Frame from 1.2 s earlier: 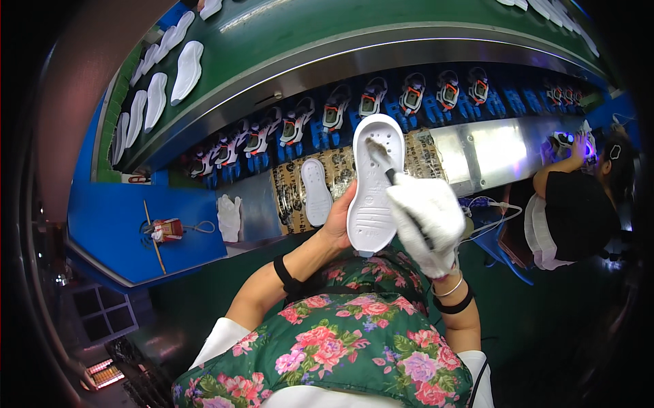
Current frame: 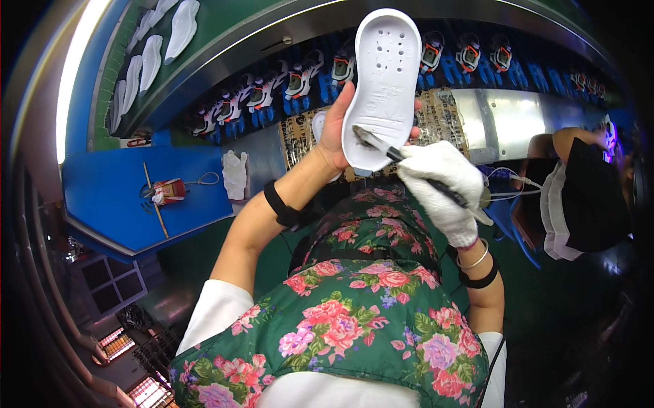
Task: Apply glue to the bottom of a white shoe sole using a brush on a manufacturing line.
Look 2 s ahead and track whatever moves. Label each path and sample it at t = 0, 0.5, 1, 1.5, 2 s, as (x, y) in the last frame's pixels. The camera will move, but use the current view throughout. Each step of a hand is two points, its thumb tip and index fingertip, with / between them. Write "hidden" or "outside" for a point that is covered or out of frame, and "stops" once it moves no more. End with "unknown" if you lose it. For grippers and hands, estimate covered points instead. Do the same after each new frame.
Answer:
white shoe sole: (384, 92) (399, 92) (401, 95) (420, 102) (414, 128)
glue brush with black handle: (404, 160) (395, 179) (405, 210) (413, 190) (447, 160)
left hand: (338, 76)/(403, 80) (356, 69)/(416, 87) (359, 71)/(421, 86) (375, 86)/(427, 104) (385, 109)/(429, 122)
right hand: (401, 184)/(399, 174) (403, 206)/(393, 193) (405, 211)/(405, 200) (413, 209)/(415, 202) (448, 164)/(450, 153)

